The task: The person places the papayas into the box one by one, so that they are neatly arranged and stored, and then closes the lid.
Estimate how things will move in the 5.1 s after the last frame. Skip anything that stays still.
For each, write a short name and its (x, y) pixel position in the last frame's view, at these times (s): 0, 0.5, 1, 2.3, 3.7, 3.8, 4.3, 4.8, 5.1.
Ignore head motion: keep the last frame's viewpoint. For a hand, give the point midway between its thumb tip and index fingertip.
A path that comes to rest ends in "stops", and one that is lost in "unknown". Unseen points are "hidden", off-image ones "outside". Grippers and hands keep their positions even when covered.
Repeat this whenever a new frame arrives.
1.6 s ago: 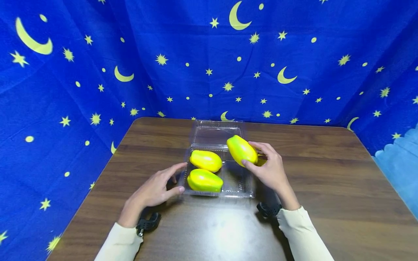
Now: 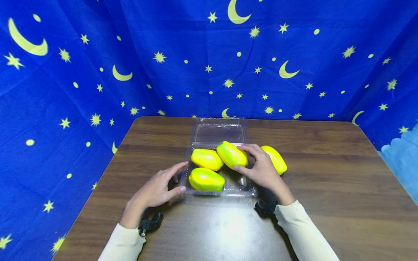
right hand: (235, 158) (236, 160) (237, 161) (245, 152) (268, 147) (268, 148) (267, 151) stops

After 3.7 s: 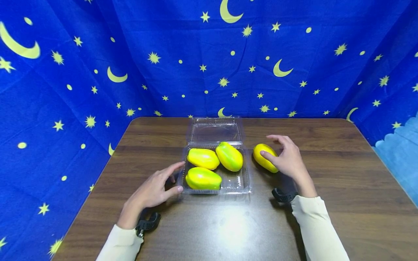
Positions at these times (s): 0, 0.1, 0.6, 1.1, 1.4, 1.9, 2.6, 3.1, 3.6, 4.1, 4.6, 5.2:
yellow papaya: (265, 157) (265, 157) (265, 157) (265, 156) (265, 155) (265, 155) (264, 155) (265, 152) (263, 149) (259, 148) (252, 148) (244, 152)
right hand: (263, 145) (263, 146) (262, 149) (260, 151) (260, 152) (260, 152) (260, 151) (260, 148) (259, 146) (255, 145) (249, 145) (240, 150)

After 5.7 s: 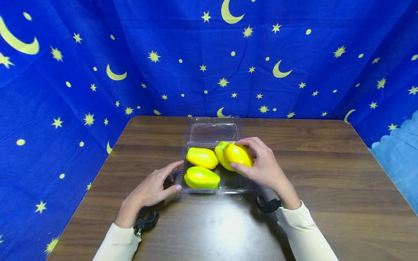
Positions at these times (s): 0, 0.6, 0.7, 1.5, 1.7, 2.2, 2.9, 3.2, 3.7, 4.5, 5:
yellow papaya: (238, 157) (233, 166) (233, 167) (228, 172) stops
right hand: (233, 156) (227, 162) (227, 163) (220, 168) (219, 170) (219, 170) (221, 165) (226, 160) (239, 147) (245, 135) (244, 137)

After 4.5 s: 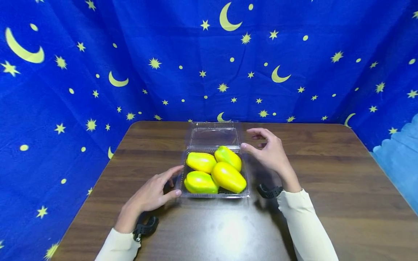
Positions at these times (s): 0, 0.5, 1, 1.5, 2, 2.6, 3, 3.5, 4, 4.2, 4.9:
clear plastic clamshell box: (214, 163) (214, 163) (214, 163) (214, 163) (214, 163) (214, 162) (214, 161) (213, 157) stops
right hand: (244, 139) (243, 141) (242, 145) (241, 149) (240, 149) (240, 149) stops

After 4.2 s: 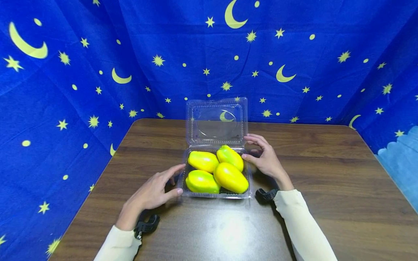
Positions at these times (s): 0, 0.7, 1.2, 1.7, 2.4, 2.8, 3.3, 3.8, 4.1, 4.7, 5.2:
clear plastic clamshell box: (216, 154) (217, 154) (218, 154) (217, 155) (217, 156) (217, 157) (217, 159) (218, 162) (217, 164) (216, 168) (213, 169)
left hand: (182, 177) (183, 178) (183, 178) (183, 179) (183, 179) (183, 179) (183, 179) (183, 179) (183, 178) (177, 168) (174, 162)
right hand: (243, 147) (244, 146) (245, 143) (248, 141) (248, 142) (249, 144) (251, 148) (252, 155) (253, 158) (252, 165) (252, 168)

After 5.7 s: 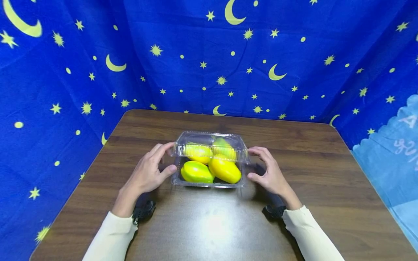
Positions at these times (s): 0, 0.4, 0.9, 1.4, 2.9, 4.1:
left hand: (174, 155) (174, 156) (174, 159) (174, 163) (174, 167) (174, 171)
right hand: (245, 162) (248, 162) (246, 163) (245, 165) (241, 170) (241, 172)

